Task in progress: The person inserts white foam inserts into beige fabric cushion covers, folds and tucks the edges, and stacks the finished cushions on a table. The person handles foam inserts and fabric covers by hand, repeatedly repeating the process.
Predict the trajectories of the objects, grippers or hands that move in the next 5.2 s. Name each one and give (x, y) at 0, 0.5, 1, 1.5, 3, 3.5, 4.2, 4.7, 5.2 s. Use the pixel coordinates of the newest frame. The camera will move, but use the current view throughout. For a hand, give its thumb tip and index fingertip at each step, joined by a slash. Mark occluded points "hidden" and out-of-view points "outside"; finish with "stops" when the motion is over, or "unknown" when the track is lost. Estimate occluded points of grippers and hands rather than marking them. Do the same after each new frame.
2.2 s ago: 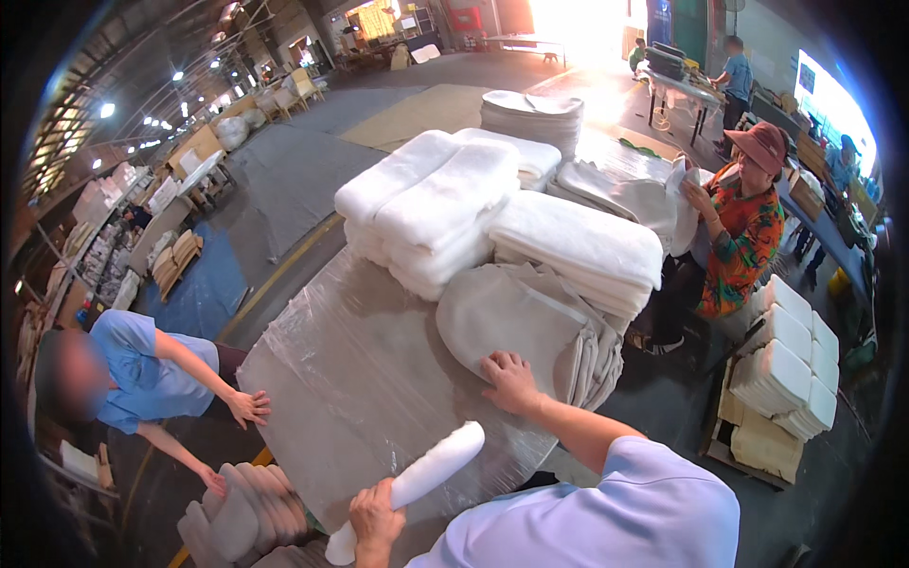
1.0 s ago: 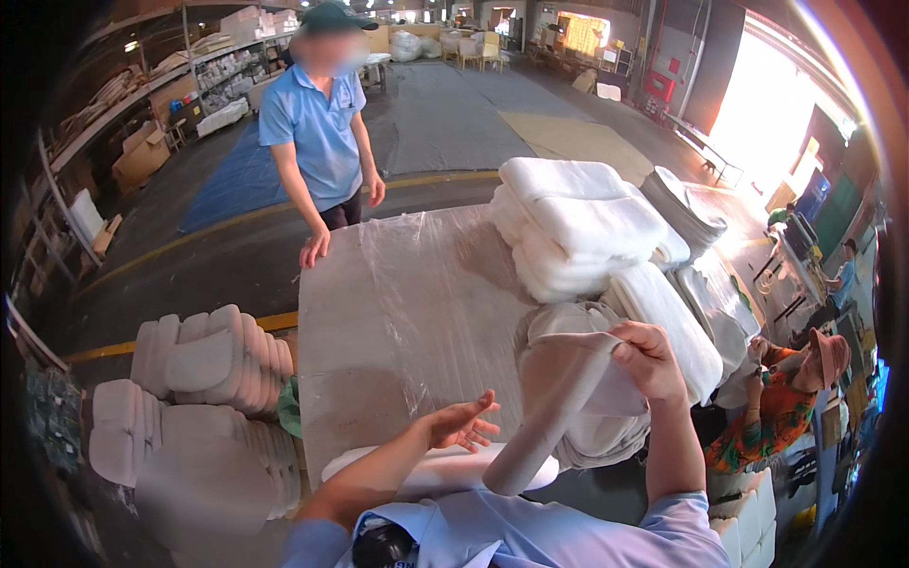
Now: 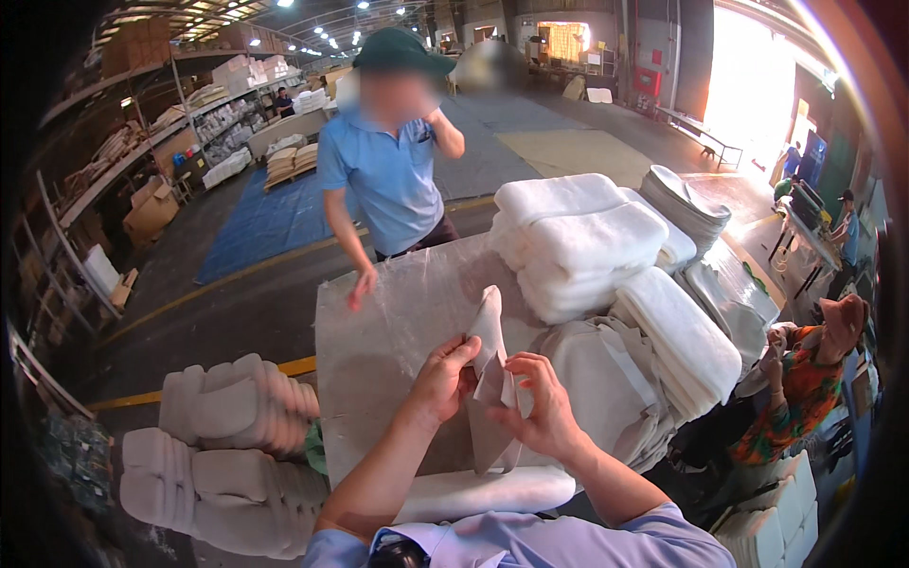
beige fabric cushion cover: (491, 383) (492, 385) (496, 375) (485, 398) (483, 439) (507, 423) (424, 348) (473, 405) (485, 423)
left hand: (473, 335)/(487, 339) (473, 368)/(464, 341) (479, 350)/(480, 341) (421, 370)/(417, 369) (471, 417)/(495, 402) (467, 444)/(473, 445) (411, 294)/(444, 288) (462, 373)/(488, 378) (446, 407)/(477, 406)
right hand: (495, 405)/(511, 367) (519, 360)/(522, 361) (518, 351)/(525, 327) (520, 372)/(509, 356) (499, 428)/(491, 412) (530, 404)/(521, 385) (520, 464)/(510, 454) (537, 371)/(535, 359) (551, 379)/(541, 377)

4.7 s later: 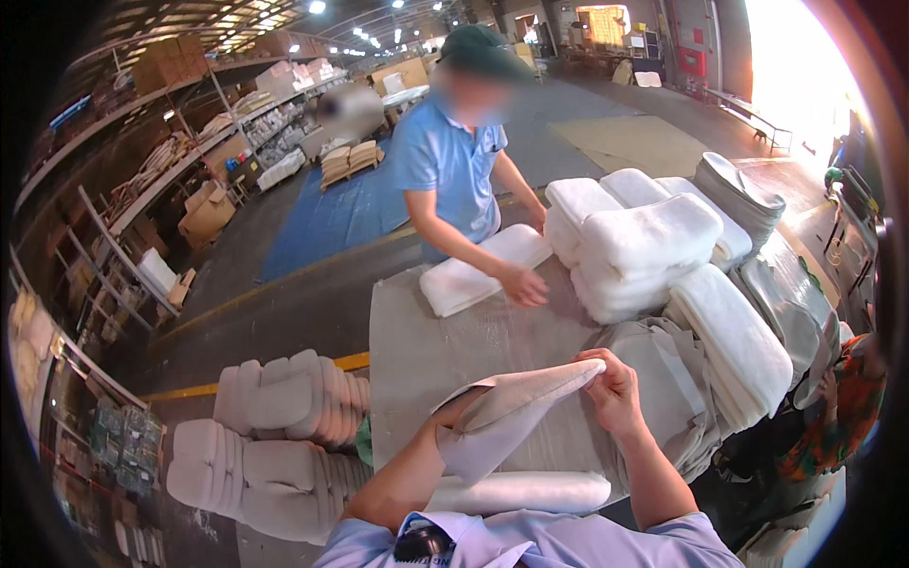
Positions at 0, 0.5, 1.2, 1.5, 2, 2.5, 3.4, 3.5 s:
beige fabric cushion cover: (508, 412) (519, 431) (544, 431) (561, 429) (605, 480) (545, 462) (476, 473) (472, 474)
left hand: (499, 380)/(527, 384) (483, 412)/(515, 412) (482, 436)/(513, 418) (492, 458)/(528, 424) (515, 463)/(541, 448) (458, 468)/(478, 464) (401, 491)/(410, 481) (399, 492)/(406, 483)
right hand: (574, 380)/(573, 367) (587, 389)/(578, 387) (607, 378)/(599, 376) (637, 383)/(632, 375) (575, 366)/(553, 374) (479, 429)/(488, 455) (403, 467)/(416, 472) (399, 469)/(412, 473)

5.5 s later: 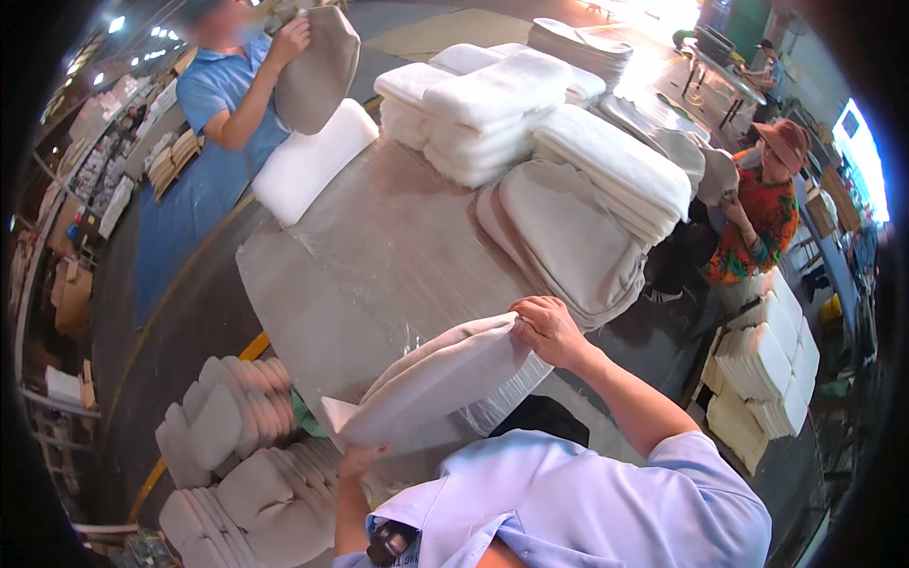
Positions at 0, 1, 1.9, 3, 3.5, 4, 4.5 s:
beige fabric cushion cover: (433, 383) (465, 430) (488, 441) (479, 437) (463, 432) (460, 434) (465, 440)
left hand: (392, 439)/(383, 420) (323, 430)/(318, 423) (471, 474)/(468, 460) (498, 414)/(498, 405) (518, 396)/(506, 412) (520, 414)/(503, 418) (517, 422)/(495, 416)
right hand: (513, 323)/(512, 315) (513, 379)/(516, 367) (500, 426)/(476, 427) (526, 414)/(533, 403) (527, 403)/(530, 395) (518, 428)/(514, 411) (524, 420)/(517, 421)

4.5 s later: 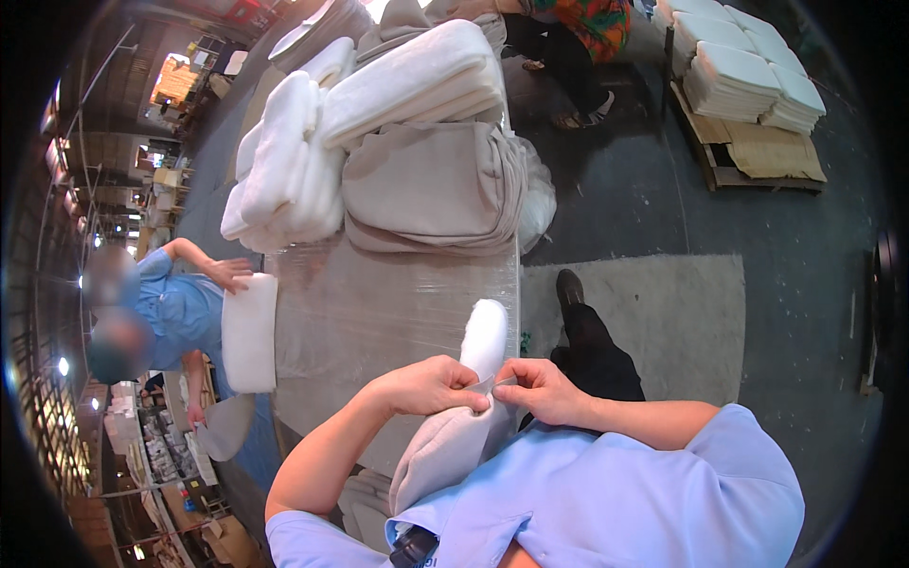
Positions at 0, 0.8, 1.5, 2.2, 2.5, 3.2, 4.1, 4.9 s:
white foam insert: (483, 341) (483, 341) (483, 341) (483, 341) (483, 341) (525, 313) hidden (536, 291)
beige fabric cushion cover: (449, 452) (448, 447) (442, 383) (435, 351) (434, 352) (497, 376) (554, 364) (514, 383)
left hand: (483, 403)/(465, 409) (492, 405)/(473, 410) (483, 328)/(485, 312) (478, 294)/(483, 301) (474, 294)/(482, 301) (519, 301)/(516, 310) (534, 281)/(532, 289) (469, 374)/(468, 379)
right hand: (496, 391)/(495, 394) (499, 400)/(502, 398) (487, 326)/(480, 326) (484, 298)/(487, 314) (479, 296)/(487, 316) (522, 311)/(523, 330) (550, 284)/(536, 298) (545, 269)/(529, 285)

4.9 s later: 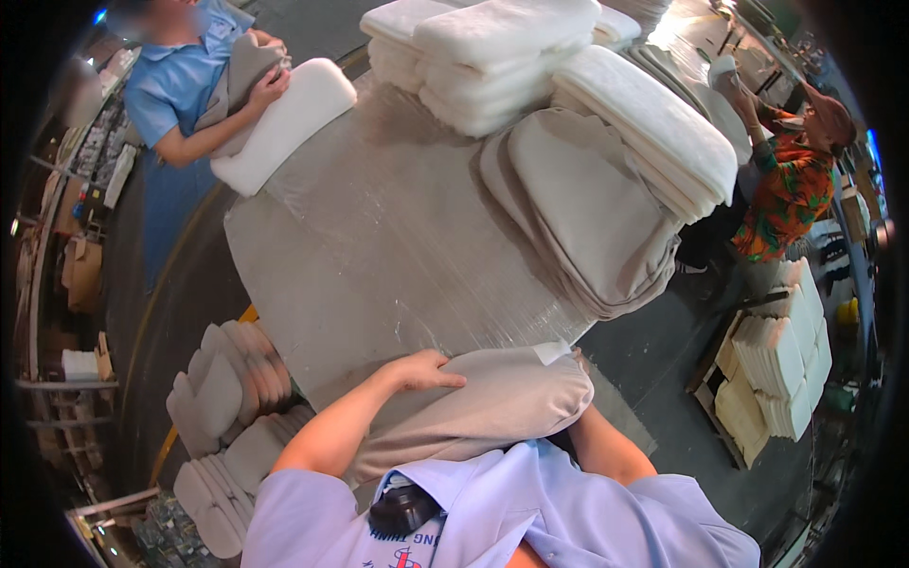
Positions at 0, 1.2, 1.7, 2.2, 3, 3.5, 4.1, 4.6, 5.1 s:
white foam insert: (551, 352) hidden (441, 144) (535, 317) (535, 340) (507, 352) (492, 369) (477, 377) (475, 374)
beige fabric cushion cover: (480, 405) (434, 396) (477, 277) (485, 383) (478, 406) (509, 417) (511, 425) stops
left hand: (464, 374)/(452, 372) (337, 396)/(342, 397) (403, 265)/(421, 265) (426, 354)/(427, 361) (484, 369)/(477, 371) (481, 372)/(481, 369) (473, 387)/(483, 377) (486, 396)/(492, 387) (493, 394)/(492, 389)
right hand: (572, 344)/(549, 341) (473, 415)/(456, 384) (507, 405)/(505, 331) (495, 446)/(474, 418) (538, 432)/(533, 426) (548, 347)/(547, 344) (552, 370)/(552, 372) (540, 359)/(537, 361) (545, 363)/(536, 367)

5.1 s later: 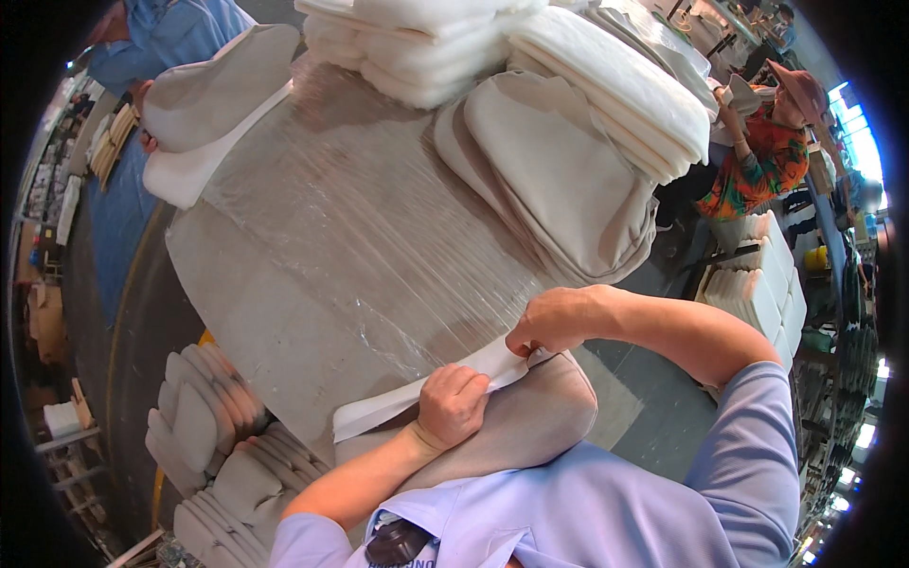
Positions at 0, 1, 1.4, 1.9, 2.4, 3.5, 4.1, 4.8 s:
white foam insert: (462, 369) (463, 368) (486, 356) (487, 341) hidden (533, 328) (527, 346) (513, 334)
beige fabric cushion cover: (518, 423) (517, 417) (512, 407) (501, 407) (478, 400) (487, 402) (505, 416) (473, 394)
left hand: (486, 390)/(485, 384) (486, 383)/(482, 382) (486, 376)/(479, 376) (486, 363)/(478, 360) (500, 353)/(488, 346) (499, 338)/(484, 345) (512, 345)/(500, 348) (511, 321)/(501, 326)
right hand: (539, 348)/(529, 353) (526, 347)/(526, 337) (529, 341)/(524, 337) (533, 333)/(526, 318) (525, 307)/(522, 303) (547, 345)/(518, 338) (529, 363)/(501, 357) (518, 349)/(490, 349)

